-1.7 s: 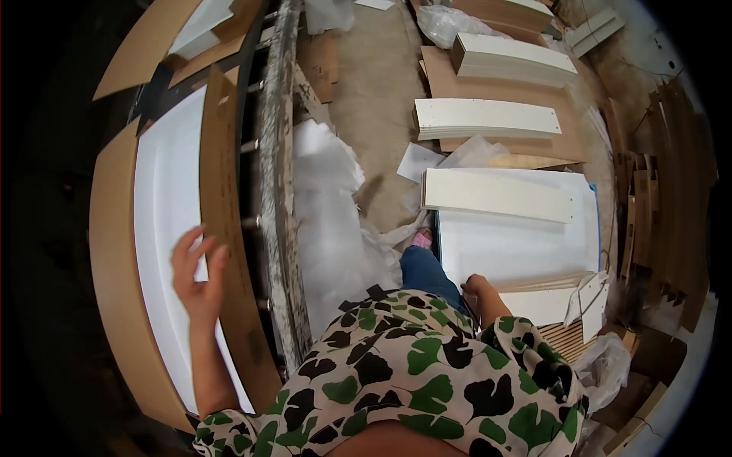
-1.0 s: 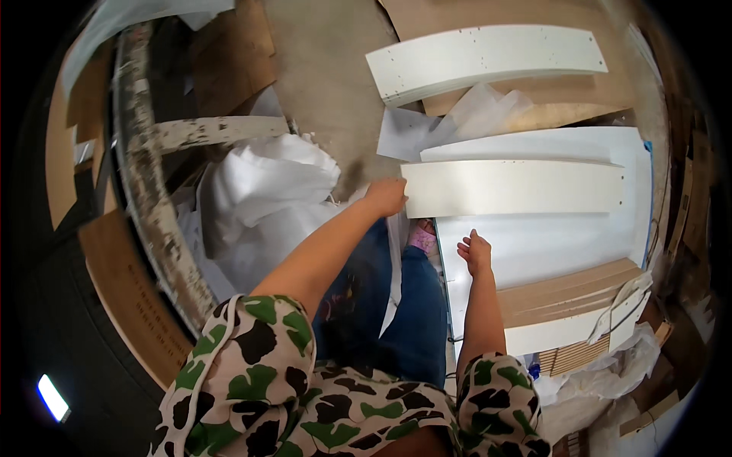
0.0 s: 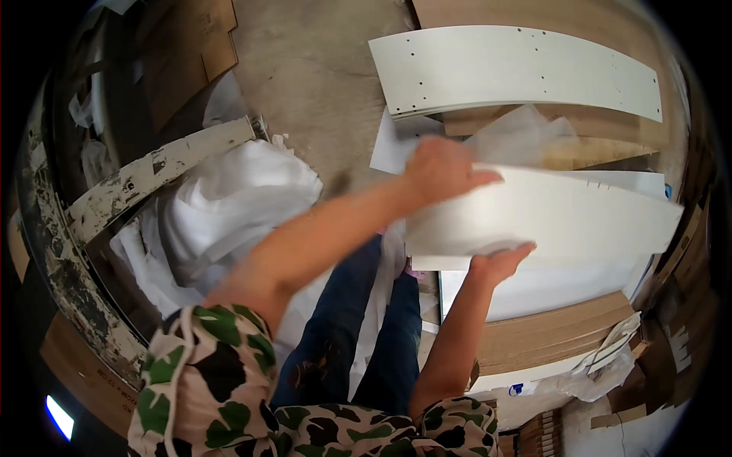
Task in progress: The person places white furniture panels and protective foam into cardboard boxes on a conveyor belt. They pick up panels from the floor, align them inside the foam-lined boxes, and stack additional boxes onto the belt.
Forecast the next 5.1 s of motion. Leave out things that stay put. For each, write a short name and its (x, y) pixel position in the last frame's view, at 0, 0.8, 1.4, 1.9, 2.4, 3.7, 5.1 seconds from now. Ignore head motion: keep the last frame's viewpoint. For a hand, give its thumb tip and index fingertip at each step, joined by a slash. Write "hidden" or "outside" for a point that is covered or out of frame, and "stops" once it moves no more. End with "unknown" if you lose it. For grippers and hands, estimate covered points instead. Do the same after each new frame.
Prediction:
narrow white furniture panel: (549, 217) (509, 91) (509, 280) hidden (122, 431) (127, 388) (113, 381)
left hand: (497, 184)/(464, 169) (411, 94)/(387, 86) (486, 271)/(470, 271) unknown
right hand: (536, 243)/(518, 229) (491, 119)/(474, 121) (518, 376)/(500, 375) outside unknown

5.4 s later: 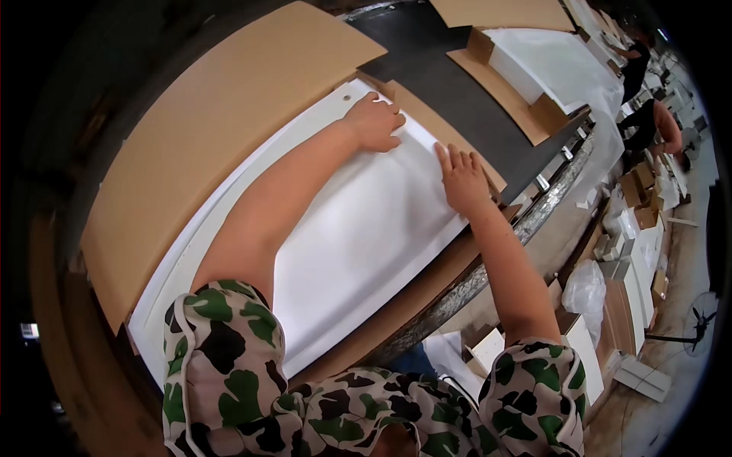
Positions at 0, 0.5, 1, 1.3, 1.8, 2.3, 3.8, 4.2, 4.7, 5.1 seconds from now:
narrow white furniture panel: (238, 192) (270, 233) (259, 219) stops
small white foam block: hidden hidden hidden hidden hidden hidden (606, 316) (625, 296) (622, 305) (634, 291)
left hand: (398, 146)/(401, 126) (320, 244)/(311, 213) (230, 308)/(219, 283) (200, 326)/(196, 307) (427, 239)/(420, 220) (599, 266)/(600, 263) (620, 259)/(615, 258) (626, 270)/(626, 268) (629, 279)/(630, 277) (639, 277)/(634, 271)
right hand: (452, 171)/(444, 147) (465, 177)/(450, 148) (479, 191)/(490, 159) (563, 278)/(575, 264) (538, 369)/(539, 370) (529, 370)/(525, 373) (606, 321)/(602, 328) (623, 297)/(620, 301) (623, 297)/(618, 301) (634, 278)/(630, 284)

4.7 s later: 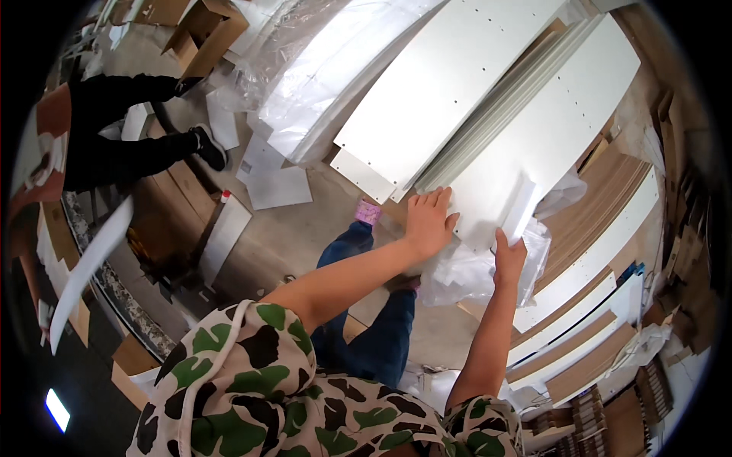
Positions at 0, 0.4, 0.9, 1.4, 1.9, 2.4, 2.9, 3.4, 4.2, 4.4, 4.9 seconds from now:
wide white furniture panel: (547, 126) (530, 111) (475, 69) (454, 88) (449, 197) (512, 409) outside outside outside outside outside
small white foam block: (518, 208) (495, 201) (426, 139) (406, 211) (412, 323) (445, 441) outside outside outside outside outside
left hand: (456, 213)/(447, 187) (449, 134)/(425, 142) (384, 119)/(363, 116) (346, 189)/(333, 183) (423, 165)/(407, 167) (537, 354)/(541, 321) outside outside outside outside outside
right hand: (499, 229)/(504, 226) (457, 218)/(471, 209) (405, 165)/(430, 159) (380, 231)/(394, 223) (385, 349)/(401, 337) (420, 442)/(431, 432) outside outside outside outside outside

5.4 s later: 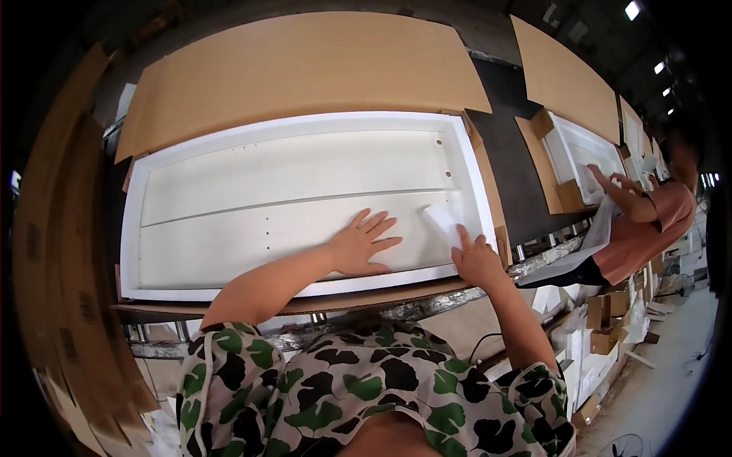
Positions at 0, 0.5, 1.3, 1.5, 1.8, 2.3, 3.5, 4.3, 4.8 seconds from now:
wide white furniture panel: (292, 238) (378, 183) stops
small white foam block: (445, 226) (464, 214) hidden hidden hidden hidden hidden hidden hidden
crumpled translucent foam sheet: hidden hidden (249, 364) (249, 364) (249, 364) (249, 364) (249, 364) (248, 367) (320, 369)
left hand: (388, 268)/(398, 237) (390, 267)/(403, 236) (318, 431)/(322, 433) (355, 409)/(356, 412) (352, 383)/(353, 383) (340, 406)/(339, 406) (319, 375)/(318, 373) (341, 388)/(343, 387) (307, 378)/(291, 376)
right hand: (454, 250)/(466, 223) (469, 229)/(476, 219) (401, 194)/(394, 182) (306, 335)/(288, 330) (301, 380)/(292, 378) (284, 379)/(279, 376) (357, 350)/(360, 348) (263, 360)/(266, 359) (364, 370)/(359, 365)

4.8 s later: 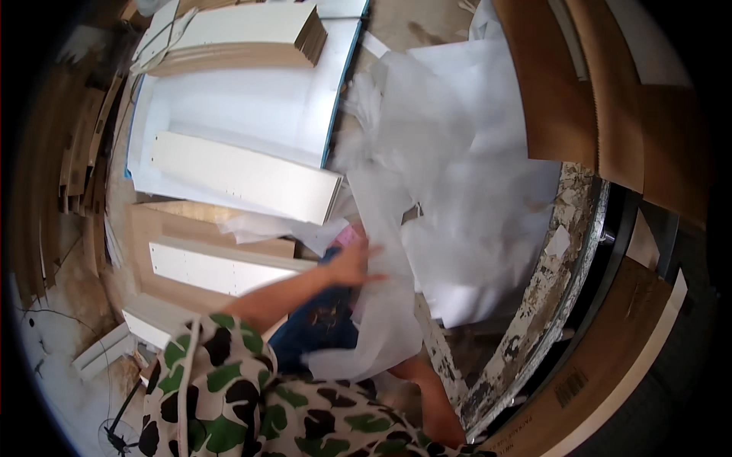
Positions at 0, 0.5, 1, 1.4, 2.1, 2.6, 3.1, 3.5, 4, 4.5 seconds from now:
crumpled translucent foam sheet: (383, 291) (320, 273) (215, 258) (233, 271) (233, 271) hidden hidden hidden hidden hidden
large translucent foam sheet: (446, 160) (446, 160) (386, 168) (375, 273) (428, 429) outside outside outside outside outside
left hand: (380, 280)/(382, 244) (235, 304)/(239, 304) (250, 271)/(238, 258) (357, 270)/(349, 269) outside (437, 419)/(442, 419) (392, 444)/(398, 441) (384, 435)/(411, 432) (368, 421)/(376, 407) unknown
right hand: (381, 364)/(380, 349) (449, 132)/(480, 116) (378, 254)/(380, 247) (375, 385)/(392, 368) outside outside outside outside outside outside

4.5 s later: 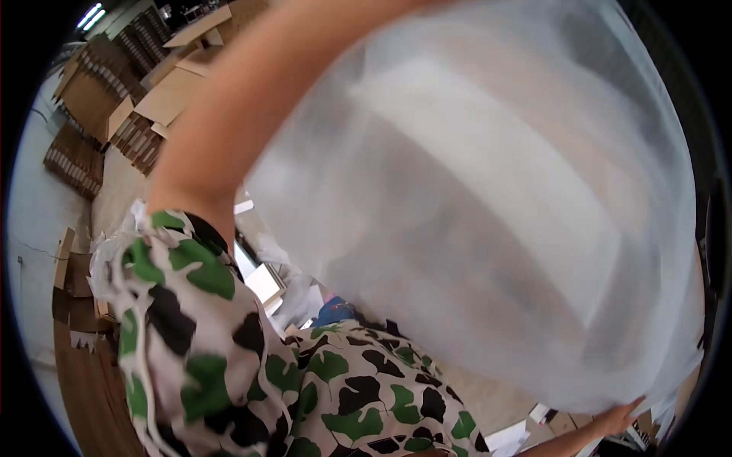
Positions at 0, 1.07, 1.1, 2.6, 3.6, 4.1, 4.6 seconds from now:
large translucent foam sheet: (480, 206) (491, 224) (490, 227) (476, 218) (449, 214) (449, 214) hidden
stack of open cardboard boxes: (177, 86) (177, 86) (177, 86) (177, 86) (177, 86) (129, 59) (193, 84)
left hand: (591, 62)/outside (430, 108)/(426, 91) (430, 108)/(424, 91) (442, 91)/(431, 87) (478, 120)/(475, 113) (217, 128)/(212, 114) (195, 125)/(189, 108)
right hand: (639, 397)/(639, 403) (608, 268)/(625, 261) (600, 272)/(617, 264) (596, 274)/(604, 276) (552, 176)/(552, 176) (369, 56)/(365, 64) (314, 52)/(306, 59)

